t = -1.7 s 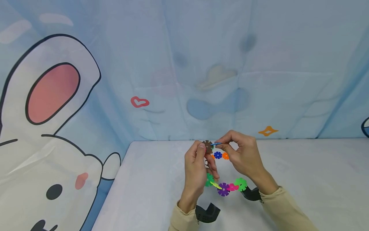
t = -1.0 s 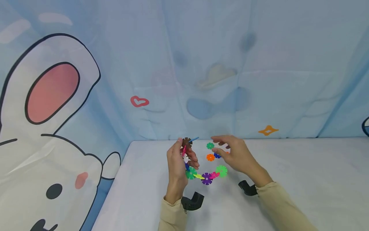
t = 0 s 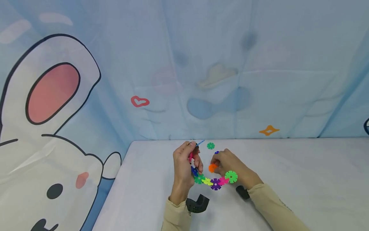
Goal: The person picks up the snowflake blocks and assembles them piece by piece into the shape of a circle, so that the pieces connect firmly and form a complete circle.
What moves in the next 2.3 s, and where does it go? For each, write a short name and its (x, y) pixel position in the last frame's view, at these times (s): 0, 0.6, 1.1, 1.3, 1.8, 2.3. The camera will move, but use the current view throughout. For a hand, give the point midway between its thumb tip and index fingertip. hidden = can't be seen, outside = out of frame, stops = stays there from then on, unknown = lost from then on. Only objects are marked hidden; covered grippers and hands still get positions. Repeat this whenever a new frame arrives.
orange snowflake block: (213, 167) (224, 139) (223, 145) (222, 146) (217, 146) hidden
left hand: (206, 146) (212, 151) stops
right hand: (223, 167) (234, 137) (235, 145) (235, 146) (228, 148) unknown

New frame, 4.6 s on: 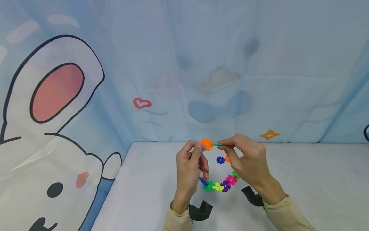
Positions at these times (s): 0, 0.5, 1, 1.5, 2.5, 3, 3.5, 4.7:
multicolored snowflake block chain: (209, 184) (213, 185) (210, 183) (211, 186) (210, 186) (210, 183) (212, 183) (220, 194)
orange snowflake block: (206, 144) (210, 147) (199, 147) (202, 148) (201, 148) (202, 150) (205, 152) (208, 157)
green snowflake block: (216, 144) (218, 148) (208, 144) (210, 146) (209, 145) (211, 147) (214, 150) (213, 154)
dark blue snowflake block: (220, 160) (220, 160) (220, 160) (221, 161) (227, 156) (230, 142) (227, 147) (221, 151)
left hand: (214, 146) (218, 148) (209, 149) (212, 150) (211, 149) (211, 151) (213, 153) (220, 151)
right hand: (228, 144) (231, 145) (229, 143) (227, 162) (233, 158) (240, 141) (237, 146) (232, 149)

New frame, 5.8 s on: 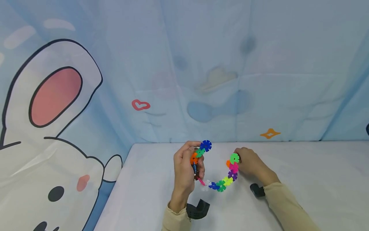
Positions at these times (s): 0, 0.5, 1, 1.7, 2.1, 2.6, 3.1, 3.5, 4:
multicolored snowflake block chain: (213, 181) (218, 182) (222, 183) (226, 184) (227, 184) (227, 184) (220, 175) (217, 171) (215, 165)
orange snowflake block: (194, 158) (195, 160) (198, 162) (203, 164) (205, 165) (205, 164) (195, 161) (193, 161) (195, 164)
green snowflake block: (200, 153) (206, 153) (206, 154) (208, 154) (208, 155) (209, 156) (195, 151) (193, 151) (201, 157)
dark blue snowflake block: (206, 146) (209, 146) (210, 146) (211, 147) (212, 148) (212, 149) (197, 144) (195, 143) (203, 148)
orange snowflake block: (229, 163) (233, 136) (226, 144) (224, 145) (224, 146) (221, 148) (207, 140) (204, 139) (215, 146)
left hand: (208, 146) (215, 148) (216, 148) (217, 148) (218, 148) (219, 150) (205, 146) (201, 146) (210, 149)
right hand: (243, 161) (242, 140) (237, 146) (236, 147) (236, 147) (234, 147) (253, 132) (239, 140) (237, 143)

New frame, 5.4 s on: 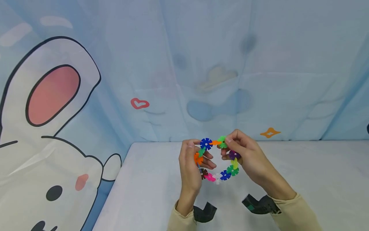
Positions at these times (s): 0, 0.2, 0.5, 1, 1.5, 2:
multicolored snowflake block chain: (217, 161) (222, 153) (229, 150) (231, 164) (234, 166) (233, 166)
orange snowflake block: (198, 158) (204, 149) (213, 141) (218, 154) (221, 156) (220, 156)
green snowflake block: (202, 151) (209, 142) (219, 137) (223, 151) (226, 154) (226, 154)
dark blue snowflake block: (206, 144) (215, 136) (224, 133) (229, 149) (231, 153) (231, 153)
orange snowflake block: (216, 142) (223, 136) (233, 135) (235, 151) (238, 155) (237, 155)
left hand: (207, 142) (207, 143) (222, 155) (225, 162) (226, 161) unknown
right hand: (235, 141) (241, 136) (246, 135) (252, 155) (257, 152) unknown

